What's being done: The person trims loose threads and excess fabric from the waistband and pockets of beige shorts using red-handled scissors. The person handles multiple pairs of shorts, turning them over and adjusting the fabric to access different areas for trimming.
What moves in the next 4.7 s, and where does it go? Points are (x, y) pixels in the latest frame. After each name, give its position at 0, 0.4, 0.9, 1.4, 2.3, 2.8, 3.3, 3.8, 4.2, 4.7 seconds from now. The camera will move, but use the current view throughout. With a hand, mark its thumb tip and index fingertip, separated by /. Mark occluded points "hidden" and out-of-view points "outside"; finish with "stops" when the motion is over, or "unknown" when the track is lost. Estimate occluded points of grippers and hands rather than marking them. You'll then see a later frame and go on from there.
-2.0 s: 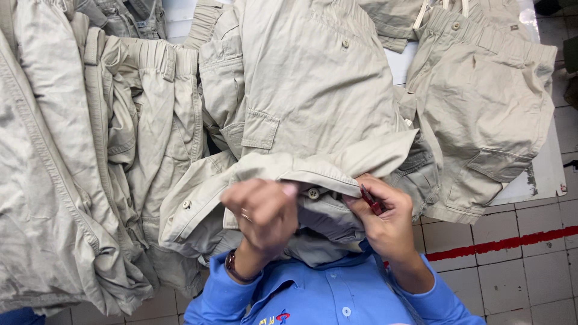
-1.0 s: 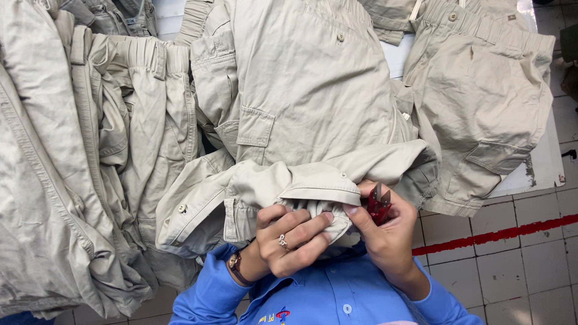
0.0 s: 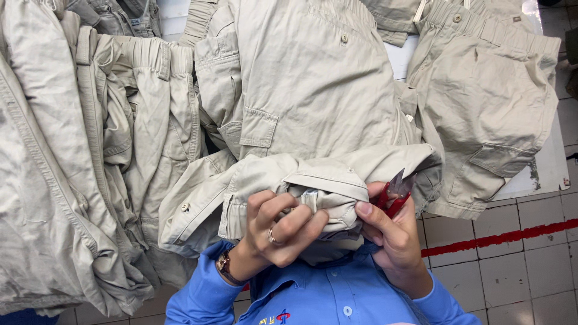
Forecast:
red-handled thread snips: (395, 196) (393, 210) (387, 228) (380, 224) (395, 224) (363, 251) (401, 211) (397, 199) (401, 240) (434, 239)
beige cargo shorts: (310, 168) (311, 167) (314, 167) (315, 165) (316, 165) (319, 165) (321, 170) (324, 170) (322, 165) (327, 164)
left hand: (323, 217)/(328, 215) (338, 231)/(337, 228) (343, 228)/(343, 225) (338, 228)/(340, 223) (324, 214)/(324, 214) (354, 228)/(358, 210) (348, 237)/(344, 240) (361, 254)/(354, 257) (344, 231)/(345, 231) (320, 197)/(331, 210)
right hand: (361, 208)/(365, 204) (365, 224)/(389, 192) (365, 225)/(387, 215) (362, 223)/(379, 211) (377, 230)/(393, 208) (367, 232)/(360, 227) (375, 221)/(392, 196) (369, 186)/(375, 200) (381, 243)/(400, 225) (398, 249)/(411, 220)

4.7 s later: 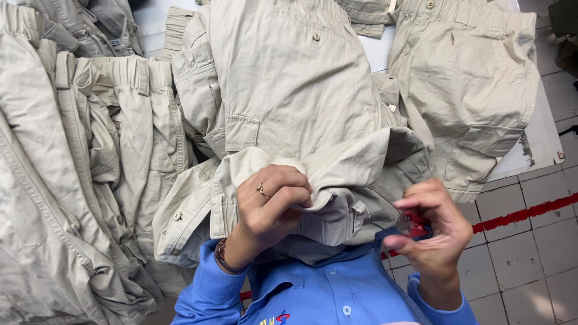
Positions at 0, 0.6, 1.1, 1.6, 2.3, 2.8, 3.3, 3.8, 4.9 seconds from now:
red-handled thread snips: (414, 225) (389, 215) (375, 209) (378, 197) (353, 200) (384, 178) (325, 160) (352, 179) (363, 180)
beige cargo shorts: (300, 161) (306, 162) (299, 159) (300, 158) (300, 157) (292, 156) (285, 155) (286, 167) (292, 166)
left hand: (296, 193)/(308, 206) (302, 179)/(299, 199) (347, 221)/(323, 211) (321, 201)/(316, 205) (326, 201)/(320, 203) (328, 241)/(325, 242) (287, 190)/(286, 187) (302, 215)/(311, 205) (306, 218)/(314, 211)
right hand: (379, 238)/(391, 208) (364, 205)/(363, 209) (348, 203)/(346, 210) (353, 196)/(354, 200) (346, 205)/(353, 193) (359, 167)/(355, 161) (308, 163)/(316, 170) (320, 193)/(322, 194) (338, 192)/(339, 186)

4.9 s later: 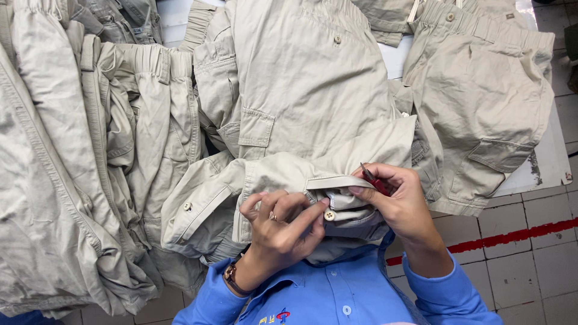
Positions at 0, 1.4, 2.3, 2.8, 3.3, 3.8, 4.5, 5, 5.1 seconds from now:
red-handled thread snips: (377, 183) (415, 233) (378, 214) (352, 219) (351, 219) (415, 227) (360, 219) (363, 206) (353, 209)
left hand: (320, 216)/(329, 209) (300, 231)/(295, 223) (298, 228)/(293, 225) (301, 230)/(299, 234) (301, 229)/(301, 233) (296, 228)/(289, 227) (292, 211)/(270, 206) (289, 206)/(261, 201) (290, 205)/(261, 202)
right hand: (352, 194)/(353, 188) (383, 222)/(378, 227) (352, 231)/(364, 197) (341, 227)/(346, 208) (348, 222)/(348, 209) (362, 230)/(370, 208) (330, 207)/(330, 199) (341, 227)/(353, 189) (334, 221)/(346, 197)

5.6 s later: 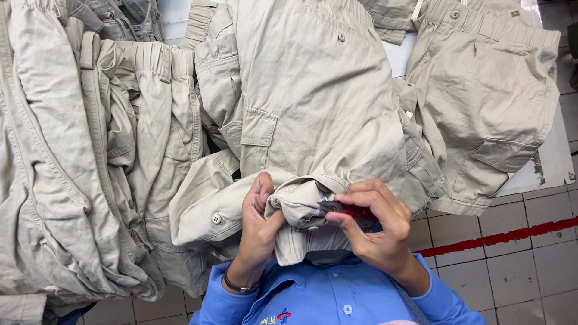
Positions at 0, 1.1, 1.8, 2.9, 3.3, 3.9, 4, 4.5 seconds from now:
red-handled thread snips: (349, 210) (397, 191) (422, 192) (372, 190) (385, 192) (394, 268) (386, 279) (381, 232)
beige cargo shorts: (310, 165) (311, 161) (313, 161) (315, 169) stops
left hand: (293, 210)/(266, 206) (331, 224)/(334, 220) (310, 206)/(307, 204) (324, 252)/(334, 252) (347, 244)/(352, 246) (339, 248)/(335, 254) (341, 248)/(336, 254) (348, 247)/(330, 253)
right hand: (330, 214)/(342, 200) (364, 188)/(360, 190) (399, 176)/(396, 189) (346, 191)/(358, 210) (349, 197)/(371, 212) (364, 246)/(355, 228) (369, 246)/(358, 229) (378, 253)/(385, 217)

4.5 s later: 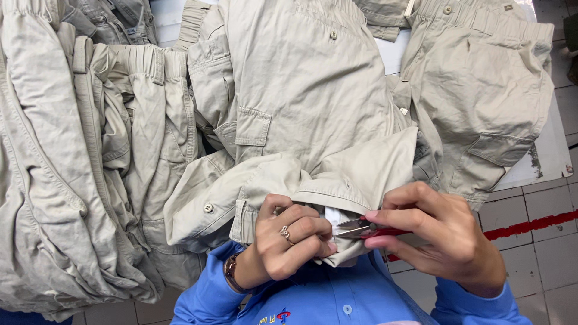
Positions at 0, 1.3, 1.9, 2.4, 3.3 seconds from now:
right hand: (366, 248)/(372, 213) (363, 237)/(370, 222) (366, 240)/(376, 223) (367, 236)/(367, 212) (361, 234)/(363, 219)

